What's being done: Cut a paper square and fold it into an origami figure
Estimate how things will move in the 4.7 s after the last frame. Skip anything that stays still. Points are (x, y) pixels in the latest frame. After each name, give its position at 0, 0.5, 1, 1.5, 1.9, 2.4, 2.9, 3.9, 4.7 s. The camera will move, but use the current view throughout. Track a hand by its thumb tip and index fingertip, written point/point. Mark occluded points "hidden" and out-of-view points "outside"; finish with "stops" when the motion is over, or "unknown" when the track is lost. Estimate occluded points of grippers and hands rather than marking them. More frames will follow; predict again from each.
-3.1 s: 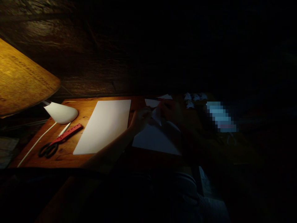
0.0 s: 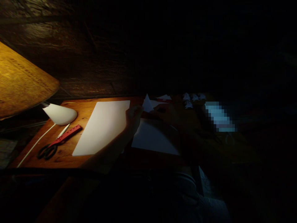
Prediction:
white folded origami paper: (148, 105) (146, 104) (146, 104) (153, 107) (149, 115) (149, 114) (150, 113) (149, 113) (152, 109)
left hand: (144, 107)/(144, 110) (142, 106)/(142, 110) (143, 106)/(143, 110) (149, 110)/(149, 113) (149, 109)/(146, 114) (150, 109)/(146, 114) (151, 110)/(149, 113) (150, 112)/(148, 117) (148, 110)/(148, 109)
right hand: (151, 111)/(154, 114) (152, 111)/(154, 113) (153, 110)/(154, 113) (149, 111)/(153, 114) (147, 119)/(150, 121) (146, 118)/(151, 119) (147, 117)/(152, 117) (150, 117)/(151, 116) (149, 114)/(154, 115)

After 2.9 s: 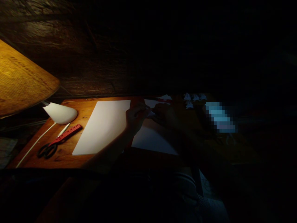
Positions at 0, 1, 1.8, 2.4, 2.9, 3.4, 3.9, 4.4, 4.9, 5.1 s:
white folded origami paper: (151, 113) (150, 113) (153, 109) (151, 106) (152, 110) (154, 112) (155, 115) (155, 116) (155, 115) (151, 108)
left hand: (152, 110)/(150, 113) (150, 112)/(148, 117) (148, 110)/(149, 109) (149, 111)/(145, 116) (150, 112)/(145, 117) (150, 113)/(146, 118) (151, 114)/(148, 118) (151, 114)/(148, 118) (151, 114)/(148, 117) (147, 109)/(144, 113)
right hand: (147, 117)/(152, 117) (150, 117)/(151, 116) (149, 114)/(154, 115) (150, 110)/(159, 115) (153, 109)/(160, 114) (155, 107)/(160, 111) (156, 106)/(161, 110) (159, 106)/(163, 109) (159, 102)/(162, 107) (154, 105)/(158, 111)

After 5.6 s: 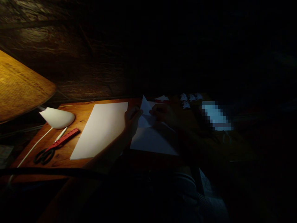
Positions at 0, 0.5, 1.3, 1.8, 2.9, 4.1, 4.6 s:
white folded origami paper: (146, 110) (144, 109) (148, 112) (146, 122) (145, 119) (142, 117) (148, 117)
left hand: (143, 110)/(138, 117) (140, 107)/(136, 114) (146, 110)/(142, 115) (150, 113)/(145, 115) (147, 112)/(143, 112) (148, 111)/(145, 112) (140, 107)/(135, 111)
right hand: (148, 111)/(155, 114) (149, 109)/(155, 112) (150, 107)/(154, 112) (148, 116)/(150, 118) (149, 111)/(150, 114) (152, 112)/(152, 114) (153, 110)/(155, 112)

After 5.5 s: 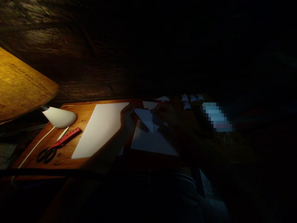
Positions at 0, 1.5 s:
left hand: (136, 105)/(134, 110) (149, 115)/(147, 115)

